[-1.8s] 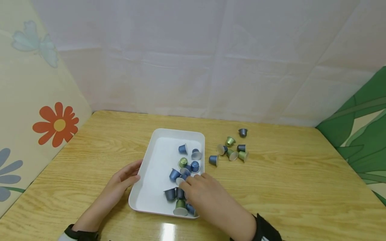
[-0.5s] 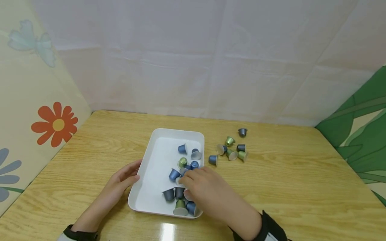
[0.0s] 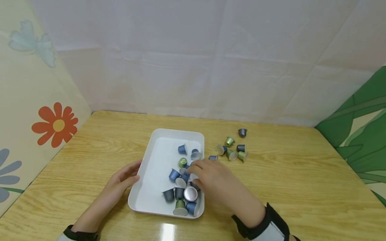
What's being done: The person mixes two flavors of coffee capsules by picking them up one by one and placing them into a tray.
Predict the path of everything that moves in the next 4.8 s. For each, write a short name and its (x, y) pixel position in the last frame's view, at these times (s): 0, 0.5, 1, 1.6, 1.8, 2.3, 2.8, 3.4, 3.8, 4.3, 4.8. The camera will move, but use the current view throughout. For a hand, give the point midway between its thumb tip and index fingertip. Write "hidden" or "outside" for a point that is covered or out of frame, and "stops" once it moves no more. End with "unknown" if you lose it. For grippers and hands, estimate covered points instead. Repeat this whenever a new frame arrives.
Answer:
blue coffee capsule: (213, 158) (213, 158) (213, 158) (213, 158) (213, 158) (210, 162) (213, 167) stops
right hand: (198, 178) (207, 166) (214, 160) (217, 161) (217, 162) (217, 166) (220, 168) stops

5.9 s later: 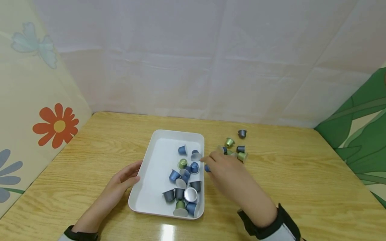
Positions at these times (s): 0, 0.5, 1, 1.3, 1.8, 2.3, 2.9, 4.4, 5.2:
blue coffee capsule: (207, 168) (195, 175) hidden hidden hidden hidden (195, 195) stops
right hand: (213, 168) (202, 176) (194, 183) (192, 186) (192, 188) (193, 186) (195, 185) (223, 162) (235, 159)

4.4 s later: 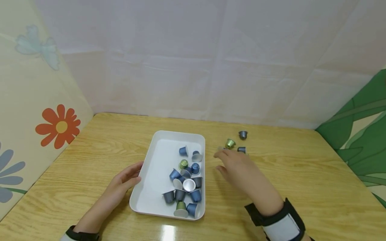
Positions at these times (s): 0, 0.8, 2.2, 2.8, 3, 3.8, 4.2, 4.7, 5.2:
right hand: (224, 163) (236, 159) (243, 159) (240, 161) (237, 162) stops

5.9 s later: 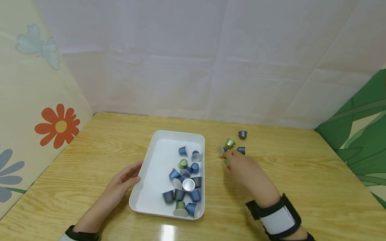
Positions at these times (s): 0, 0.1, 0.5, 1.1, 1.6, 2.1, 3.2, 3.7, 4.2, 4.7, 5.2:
green coffee capsule: (226, 161) (225, 161) (220, 162) (211, 165) (202, 172) (190, 186) (183, 196) (182, 196) (182, 195) (185, 193) (185, 193)
right hand: (233, 162) (232, 162) (228, 165) (220, 165) (212, 172) (199, 185) (191, 196) (191, 196) (190, 194) (190, 186) (201, 173)

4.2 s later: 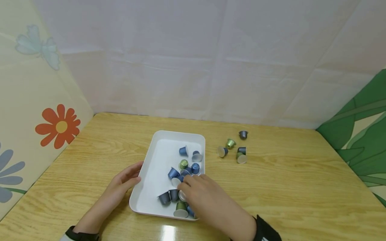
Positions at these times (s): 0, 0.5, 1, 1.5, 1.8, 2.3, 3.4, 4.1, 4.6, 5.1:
green coffee capsule: (241, 158) (241, 158) (241, 158) (241, 158) hidden hidden (236, 156) (232, 153) stops
right hand: (191, 195) (190, 186) (202, 173) (214, 163) (219, 160) (232, 157) (242, 157) (238, 152) stops

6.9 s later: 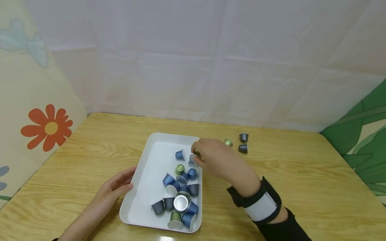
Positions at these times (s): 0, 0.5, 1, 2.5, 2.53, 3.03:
green coffee capsule: (196, 156) (188, 164) (183, 170) (186, 173) stops
right hand: (200, 158) (192, 167) (191, 172) (198, 155) (198, 154) (217, 143)

